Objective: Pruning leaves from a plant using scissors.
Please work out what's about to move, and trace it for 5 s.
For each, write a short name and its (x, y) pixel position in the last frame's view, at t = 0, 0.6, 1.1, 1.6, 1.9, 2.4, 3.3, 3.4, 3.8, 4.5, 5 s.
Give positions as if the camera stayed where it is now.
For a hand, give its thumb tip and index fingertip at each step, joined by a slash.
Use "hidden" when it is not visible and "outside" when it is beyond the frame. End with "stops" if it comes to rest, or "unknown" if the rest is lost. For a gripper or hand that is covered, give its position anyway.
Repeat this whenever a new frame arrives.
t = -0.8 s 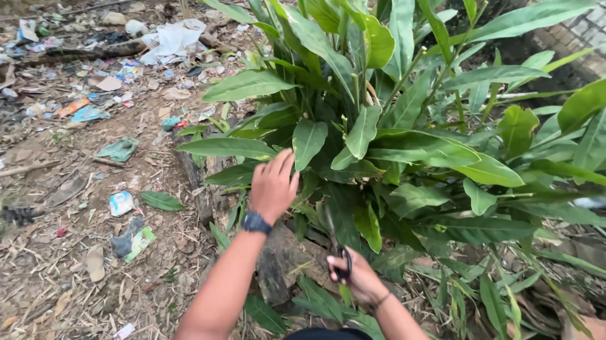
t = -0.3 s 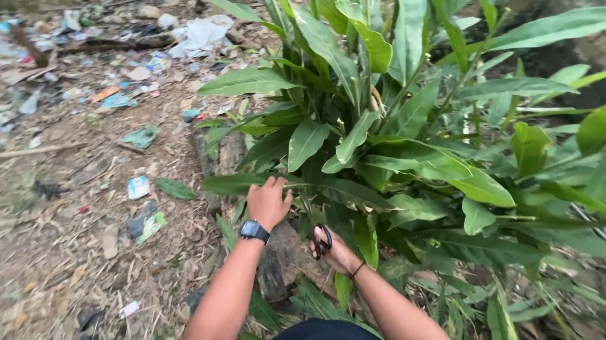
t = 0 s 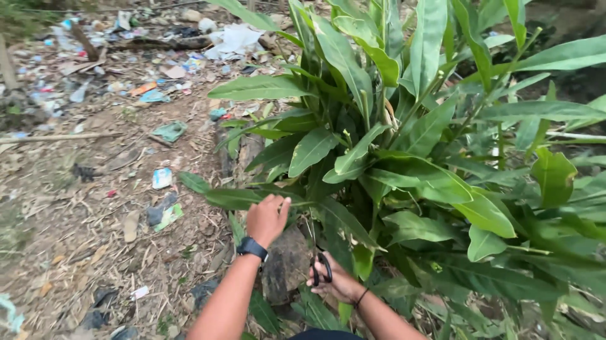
black-handled scissors: (317, 258) (335, 254) (361, 296) (398, 306) (400, 312) (363, 256) (345, 275) (344, 278) (341, 282) (374, 336) (428, 336)
sprig with long green leaves: (254, 199) (273, 222) (283, 254) (280, 243) (280, 243) hidden hidden hidden hidden hidden hidden
dark green leafy shoot: hidden hidden hidden (342, 236) (340, 237) (322, 245) (315, 267) (316, 264) (313, 267) (310, 276) hidden
left hand: (290, 201)/(284, 204) (296, 239)/(294, 242) (314, 258)/(309, 250) (338, 236)/(331, 231) (337, 246)/(336, 246) (316, 270)/(313, 276) (324, 309)/(321, 306) (317, 298)/(307, 287) (307, 268)/(308, 259) (313, 278)/(309, 273) (402, 293)/(391, 283)
right hand: (317, 261)/(315, 259) (331, 251)/(328, 265) (358, 293)/(352, 309) (397, 306)/(389, 319) (397, 309)/(392, 319) (367, 270)/(363, 281) (342, 269)/(340, 279) (340, 271)/(335, 273) (332, 285)/(332, 278) (366, 331)/outside outside

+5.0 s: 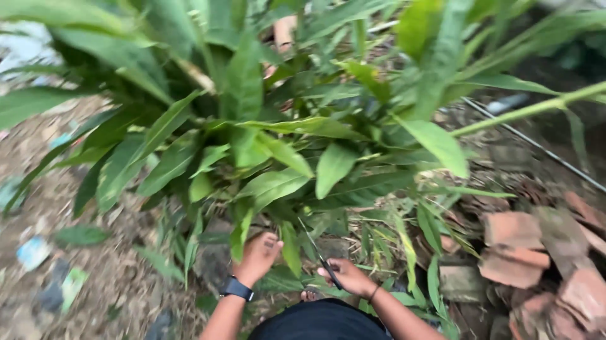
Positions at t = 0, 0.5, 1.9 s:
black-handled scissors: (324, 262) (384, 247) (340, 213)
long green stalk: (530, 110) (530, 110) (340, 107)
left hand: (281, 244)/(272, 240) (405, 191)/(410, 160) (351, 122)/(358, 110)
right hand: (319, 272)/(327, 278) (382, 262)/(366, 261) (337, 219)/(330, 229)

